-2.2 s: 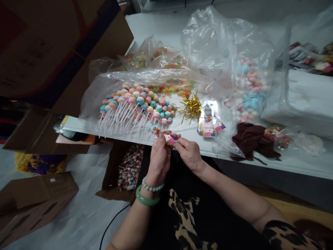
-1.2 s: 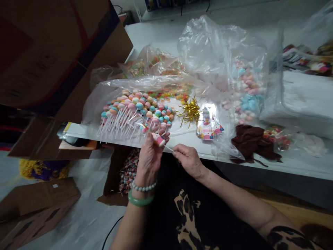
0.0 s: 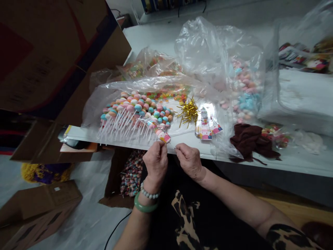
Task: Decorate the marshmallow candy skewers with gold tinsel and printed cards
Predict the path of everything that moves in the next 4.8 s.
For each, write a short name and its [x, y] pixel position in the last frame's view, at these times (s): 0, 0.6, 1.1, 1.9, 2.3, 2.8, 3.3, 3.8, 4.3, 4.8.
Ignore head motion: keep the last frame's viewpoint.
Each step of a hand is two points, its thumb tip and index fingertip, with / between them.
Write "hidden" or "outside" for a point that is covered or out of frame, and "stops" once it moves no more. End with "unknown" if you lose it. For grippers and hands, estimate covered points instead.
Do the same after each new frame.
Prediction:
marshmallow skewer in printed clear wrapper: [160, 133] [162, 135] [164, 130] [159, 139] [156, 132] [142, 119] [145, 115] [145, 119] [144, 119] [147, 117]
left hand: [166, 145]/[167, 146] [164, 148]/[165, 150] [167, 145]/[168, 147] [171, 147]/[173, 154] [156, 131]/[158, 127] [145, 119]/[148, 117] [156, 124]/[152, 115] [153, 122]/[155, 128] [151, 126]/[152, 134] [153, 128]/[158, 130]
right hand: [177, 150]/[174, 153] [173, 146]/[172, 151] [175, 142]/[172, 146] [175, 145]/[172, 148] [172, 143]/[166, 141] [156, 133]/[149, 125] [163, 133]/[157, 131] [168, 134]/[155, 128] [163, 135]/[155, 137] [160, 133]/[165, 134]

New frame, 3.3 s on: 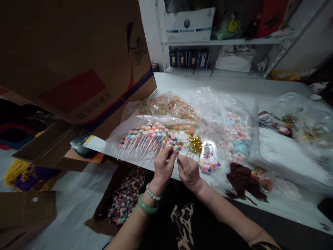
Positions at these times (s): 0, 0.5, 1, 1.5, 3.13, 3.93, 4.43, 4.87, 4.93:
marshmallow skewer in printed clear wrapper: [169, 146] [168, 149] [166, 148] [170, 148] [170, 151] [176, 152] [180, 152] [182, 151] [183, 152]
left hand: [175, 154]/[174, 147] [174, 153]/[174, 157] [172, 155]/[172, 161] [173, 157]/[175, 159] [159, 138]/[162, 137] unknown
right hand: [180, 162]/[175, 159] [182, 163]/[173, 156] [176, 162]/[170, 162] [178, 162]/[180, 162] [178, 167]/[177, 167] unknown

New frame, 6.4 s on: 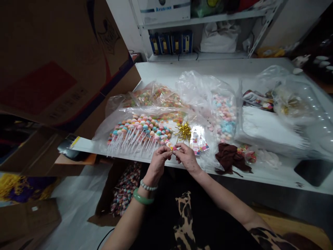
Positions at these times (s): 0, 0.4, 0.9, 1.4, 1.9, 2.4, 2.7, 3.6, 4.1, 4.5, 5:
marshmallow skewer in printed clear wrapper: [168, 144] [167, 144] [164, 142] [164, 141] [165, 140] [165, 138] [166, 138] [163, 140] [159, 137] [162, 138] [163, 138]
left hand: [172, 153]/[170, 154] [173, 151]/[171, 154] [171, 149]/[168, 153] [171, 147]/[168, 152] [168, 148]/[170, 149] [175, 152]/[174, 159] [171, 149]/[168, 151] [171, 148]/[172, 151] [162, 140]/[162, 147] [169, 144]/[169, 147] [169, 143]/[173, 146]
right hand: [173, 150]/[174, 149] [174, 147]/[173, 149] [172, 147]/[172, 147] [170, 148]/[169, 149] [172, 152]/[174, 153] [173, 153]/[172, 154] [174, 150]/[174, 153] [173, 148]/[171, 151] [166, 154]/[165, 158] [168, 153]/[168, 157] [170, 152]/[171, 155]

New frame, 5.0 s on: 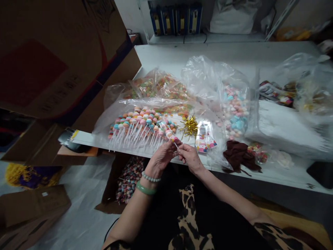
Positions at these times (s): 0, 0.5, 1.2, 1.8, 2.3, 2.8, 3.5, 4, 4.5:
marshmallow skewer in printed clear wrapper: [170, 135] [175, 139] [171, 137] [167, 141] [162, 141] [165, 139] [169, 138] [171, 139] [171, 139]
left hand: [177, 141]/[180, 144] [181, 146]/[181, 152] [177, 145]/[177, 148] [154, 130]/[159, 127] [153, 128]/[154, 130] [168, 135]/[168, 136] [178, 146]/[179, 145] [182, 150]/[180, 147] [173, 142]/[175, 143]
right hand: [177, 150]/[178, 153] [179, 147]/[178, 150] [177, 148]/[178, 151] [180, 152]/[179, 155] [175, 150]/[176, 154] [174, 147]/[175, 150] [176, 144]/[175, 141] [176, 143]/[173, 142] [175, 140]/[175, 144]

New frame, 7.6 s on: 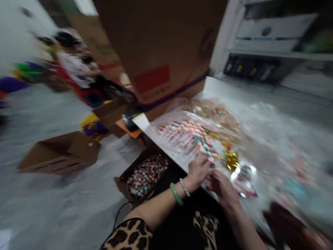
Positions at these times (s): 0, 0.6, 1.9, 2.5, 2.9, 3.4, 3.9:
marshmallow skewer in printed clear wrapper: [209, 164] [221, 166] [215, 160] [215, 161] [212, 158] [223, 161] [232, 165]
right hand: [212, 172]/[211, 172] [225, 178]/[226, 174] [225, 169]/[224, 167] [222, 168]/[224, 167] [228, 170]/[230, 167] [224, 171]/[222, 173] [219, 169]/[223, 173]

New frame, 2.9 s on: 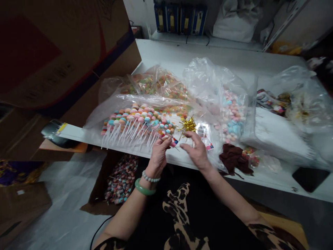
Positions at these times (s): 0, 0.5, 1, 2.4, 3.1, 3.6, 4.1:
marshmallow skewer in printed clear wrapper: [166, 139] [178, 136] [187, 134] [185, 137] [183, 139] [174, 141] [166, 141]
left hand: [171, 138]/[171, 138] [181, 143]/[181, 148] [181, 143]/[184, 142] [184, 150]/[182, 154] [184, 149]/[183, 155] [182, 148]/[181, 153] [165, 136]/[167, 136]
right hand: [183, 144]/[184, 139] [181, 144]/[180, 147] [178, 145]/[182, 145] [190, 127]/[188, 125] [181, 128]/[180, 130] [178, 143]/[176, 144] [178, 147]/[175, 144]

